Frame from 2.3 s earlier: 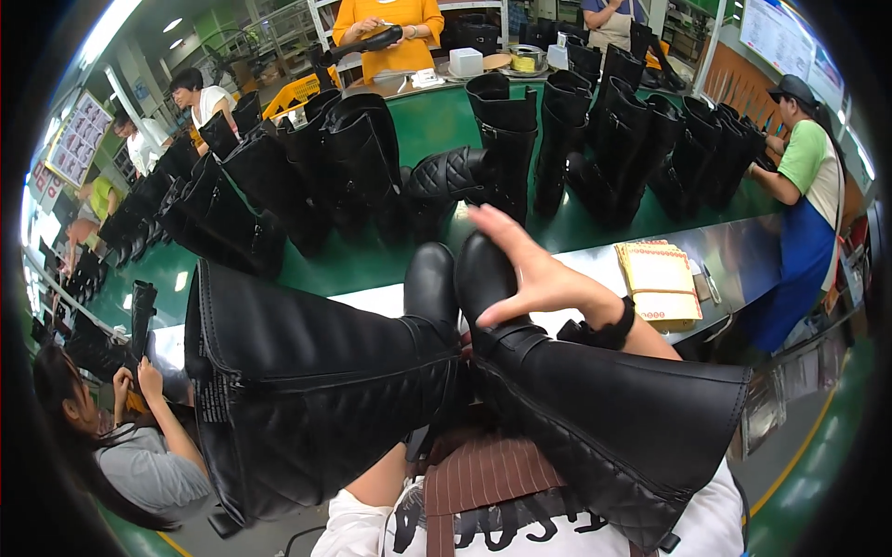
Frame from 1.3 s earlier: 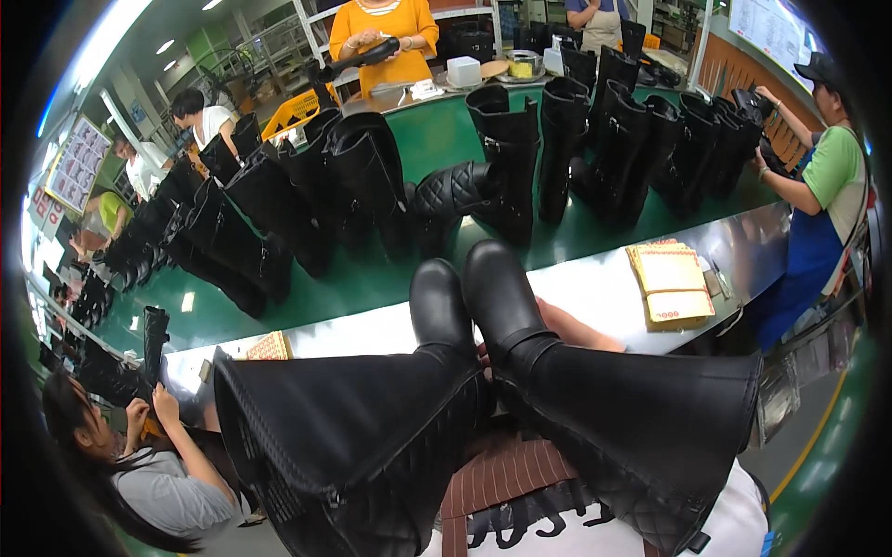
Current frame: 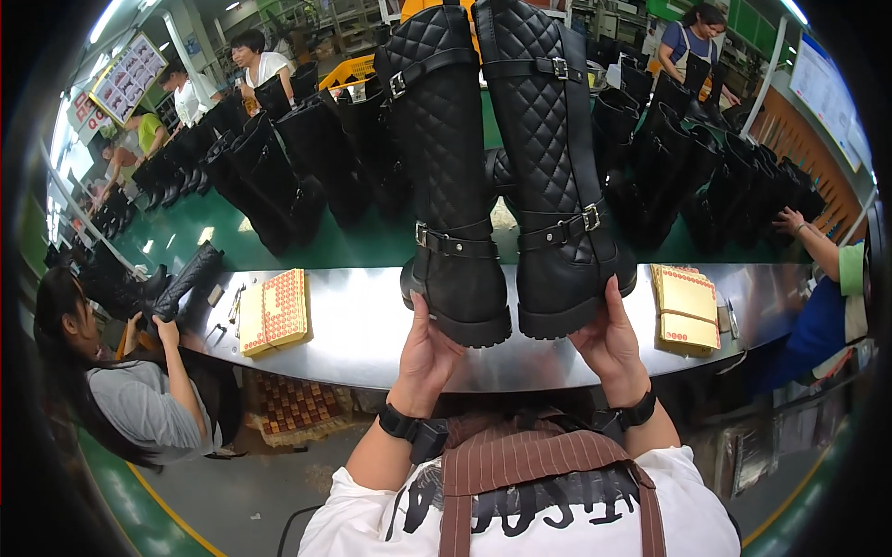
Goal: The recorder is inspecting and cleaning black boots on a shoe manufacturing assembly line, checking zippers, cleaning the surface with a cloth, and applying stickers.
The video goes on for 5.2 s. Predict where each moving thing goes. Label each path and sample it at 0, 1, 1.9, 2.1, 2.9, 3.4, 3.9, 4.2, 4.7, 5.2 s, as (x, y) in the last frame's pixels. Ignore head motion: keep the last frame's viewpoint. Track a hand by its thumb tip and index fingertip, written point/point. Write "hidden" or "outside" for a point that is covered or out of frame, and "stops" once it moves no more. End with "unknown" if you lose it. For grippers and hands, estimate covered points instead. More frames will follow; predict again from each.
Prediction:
black quilted tall boot: (443, 181) (467, 190) (488, 0) outside (487, 93) (443, 53) stops
black quilted tall boot: (551, 174) (545, 195) hidden hidden (509, 93) (480, 56) stops
black quilted tall boot: (323, 160) (323, 160) (323, 160) (323, 160) (323, 160) (323, 160) (325, 170) (321, 160) (253, 185) (313, 221)
black quilted tall boot: hidden hidden hidden hidden hidden (310, 135) (319, 145) (326, 153) (289, 168) (366, 231)
left hand: (412, 292)/(451, 275) (480, 300)/(461, 260) (391, 258)/(421, 253) (379, 261)/(403, 258) (386, 279)/(406, 276) (402, 273)/(417, 270) (406, 263)/(419, 265) (409, 263)/(421, 266) (397, 264)/(412, 265) (372, 267)/(388, 269)
right hand: (614, 277)/(577, 270) (554, 310)/(561, 262) outside outside (508, 59)/(501, 48) (376, 50)/(363, 32) (291, 143)/(311, 123) (301, 101)/(317, 97) (290, 35)/(295, 53) (340, 115)/(354, 142)

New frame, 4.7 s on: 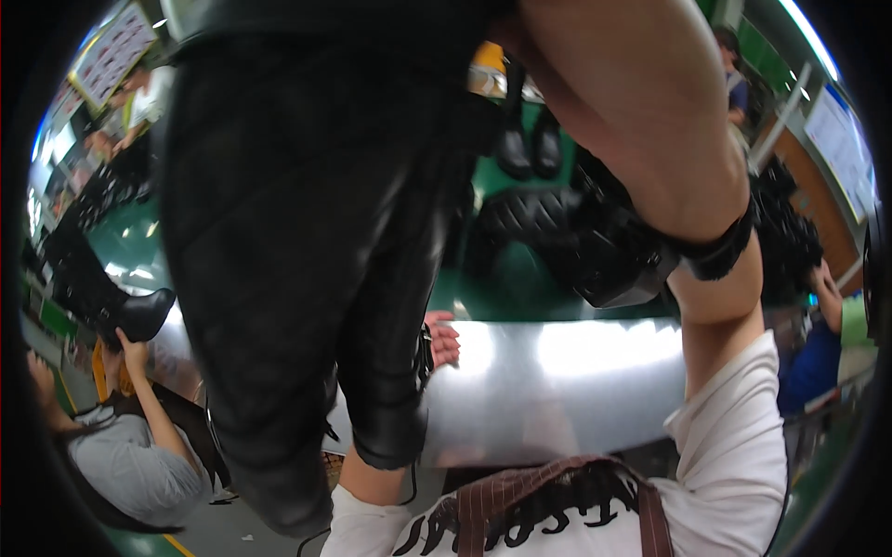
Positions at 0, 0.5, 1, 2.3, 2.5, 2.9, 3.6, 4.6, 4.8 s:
black quilted tall boot: (272, 265) (487, 426) (632, 417) (441, 344) (434, 342) (459, 345) (547, 361) (486, 364) (443, 316)
black quilted tall boot: (397, 306) (581, 446) (681, 447) (740, 392) stops
left hand: (433, 318)/(449, 317) (404, 322)/(421, 321) (394, 318)/(408, 306) (504, 433)/(489, 405) (510, 433)/(495, 406) (498, 426)/(489, 403) (555, 431)/(566, 363) (502, 420)/(484, 397) (502, 413)/(451, 382)
right hand: outside/(430, 18) (634, 285)/(591, 307) (753, 320)/(737, 287) (539, 443)/(541, 420) (514, 407)/(519, 408) (540, 407)/(536, 430) (567, 416)/(549, 434) (663, 445)/(629, 475) (733, 542)/(793, 450)

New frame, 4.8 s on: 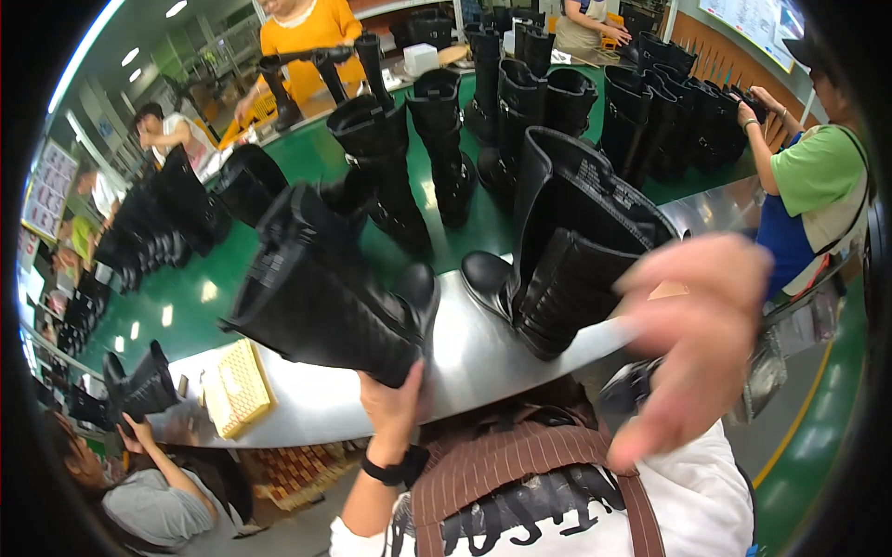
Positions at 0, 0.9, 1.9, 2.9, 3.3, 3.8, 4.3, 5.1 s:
black quilted tall boot: (571, 244) (583, 237) (574, 236) (559, 259) (577, 233) (584, 229) (583, 223) (565, 223)
left hand: (420, 365)/(367, 348) (532, 329)/(532, 346) (539, 309)/(544, 333) (552, 305)/(552, 332) (553, 294)/(561, 321) (549, 293)/(558, 316) (549, 272)/(557, 303) (444, 428)/(433, 429)
right hand: (578, 457)/(632, 291) (552, 339)/(553, 317) (554, 288)/(561, 279) (598, 236)/(542, 240) (624, 217)/(611, 202) (586, 316)/(614, 263) (547, 328)/(556, 299) (555, 324)/(553, 286)

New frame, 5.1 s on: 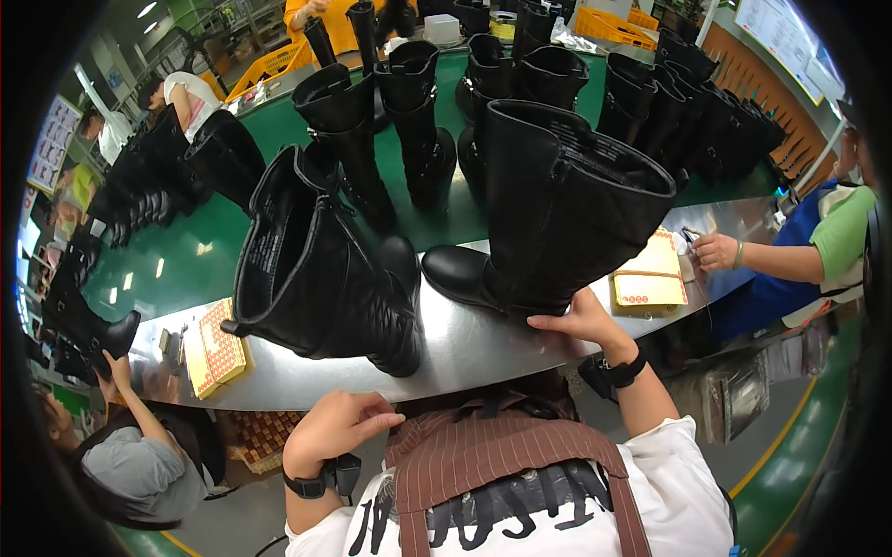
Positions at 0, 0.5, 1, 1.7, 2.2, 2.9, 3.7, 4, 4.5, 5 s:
black quilted tall boot: (328, 272) (328, 272) (298, 313) (335, 300) (519, 307) (371, 159) (383, 168) (386, 173) (419, 193) (408, 283)
black quilted tall boot: (555, 216) (564, 213) (564, 267) (557, 272) (628, 327) (508, 148) (505, 159) (510, 166) (572, 231) (524, 324)
left hand: (399, 417)/(390, 415) (396, 396)/(365, 406) (402, 348)/(393, 319) (413, 344)/(433, 314) (401, 284)/(408, 244) (365, 301)/(408, 273) (372, 308)/(399, 279) (378, 312)/(391, 277) (397, 296)/(435, 278) (410, 313)/(440, 307)
right hand: (531, 322)/(535, 280) (533, 323)/(536, 280) (520, 329)/(514, 303) (533, 320)/(496, 309) (526, 306)/(497, 294) (585, 274)/(540, 263) (562, 278)/(526, 268) (564, 289)/(528, 268) (605, 292)/(760, 124) (530, 230)/(453, 141)

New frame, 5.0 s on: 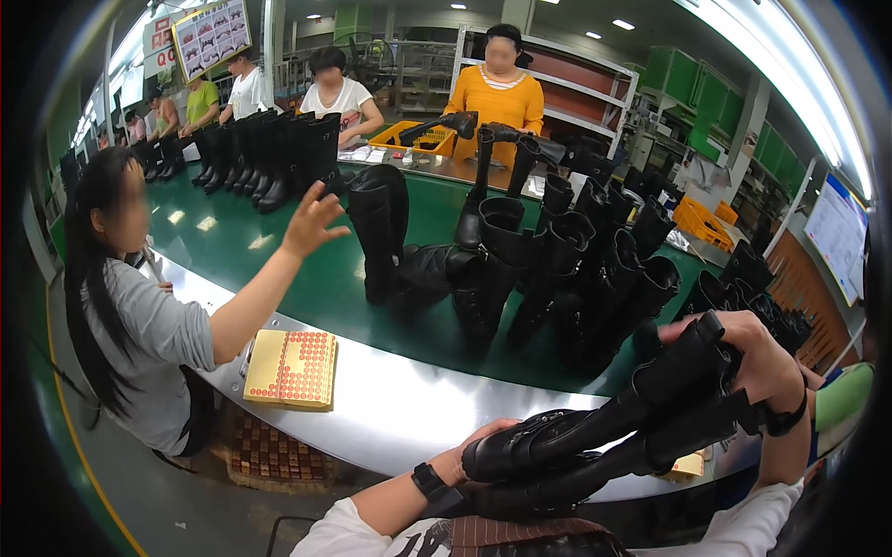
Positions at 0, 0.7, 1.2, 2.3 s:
black quilted tall boot: (599, 411) (534, 86) (409, 167) (412, 176)
black quilted tall boot: (627, 457) (489, 253) (428, 176) (443, 183)
left hand: (521, 430)/(548, 433) (445, 356)/(463, 359) (457, 370)/(471, 368) (449, 371)/(463, 370)
right hand: (689, 399)/(679, 345) (684, 63)/(685, 65) (454, 130)/(466, 134) (582, 154)/(599, 147)

